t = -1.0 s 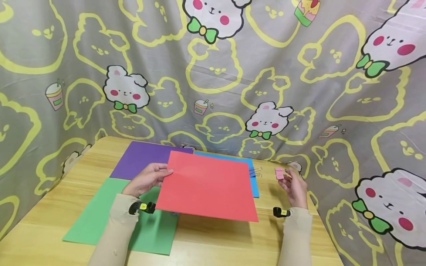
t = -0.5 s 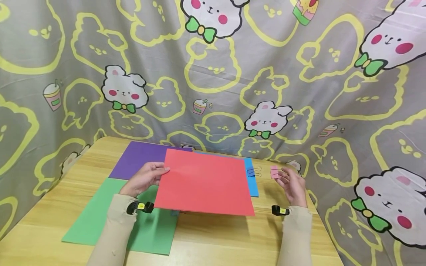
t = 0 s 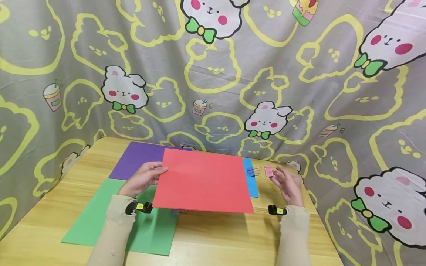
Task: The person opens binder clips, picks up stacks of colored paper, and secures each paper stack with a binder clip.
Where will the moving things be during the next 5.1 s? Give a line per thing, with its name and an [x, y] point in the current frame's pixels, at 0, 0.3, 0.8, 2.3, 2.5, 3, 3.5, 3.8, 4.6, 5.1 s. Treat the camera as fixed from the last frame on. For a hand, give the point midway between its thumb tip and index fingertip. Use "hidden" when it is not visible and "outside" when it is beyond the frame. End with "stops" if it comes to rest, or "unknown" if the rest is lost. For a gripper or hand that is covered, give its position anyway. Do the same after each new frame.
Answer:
pink binder clip: [270, 171] [263, 171] [256, 171] [247, 170] [247, 170] [245, 170] [244, 171] [242, 172] stops
right hand: [278, 168] [272, 167] [265, 167] [257, 168] [257, 169] [255, 170] [253, 170] [251, 170] stops

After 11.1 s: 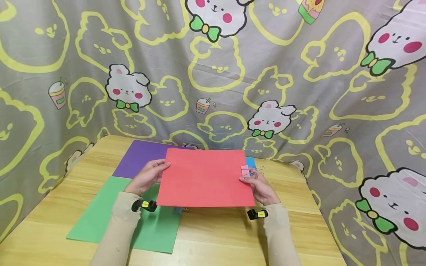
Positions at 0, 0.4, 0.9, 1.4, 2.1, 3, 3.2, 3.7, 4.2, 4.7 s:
red paper stack: [206, 177] [211, 176] [216, 176] [224, 184] [231, 196] [233, 217] [231, 220] [230, 224] stops
pink binder clip: [246, 171] [250, 170] [255, 170] [263, 179] [271, 190] [269, 206] [268, 209] [268, 215] [267, 219] [266, 219]
left hand: [170, 166] [174, 166] [180, 172] [186, 180] [191, 197] [188, 217] [188, 222] [187, 226] stops
right hand: [244, 174] [248, 172] [252, 173] [259, 181] [267, 193] [266, 211] [265, 214] [265, 220] stops

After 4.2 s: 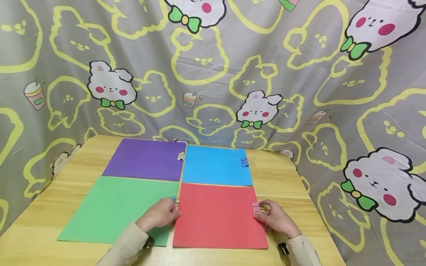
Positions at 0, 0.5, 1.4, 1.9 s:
left hand: [176, 219] [175, 219] [175, 219] [170, 210]
right hand: [256, 212] [256, 212] [257, 213] [267, 203]

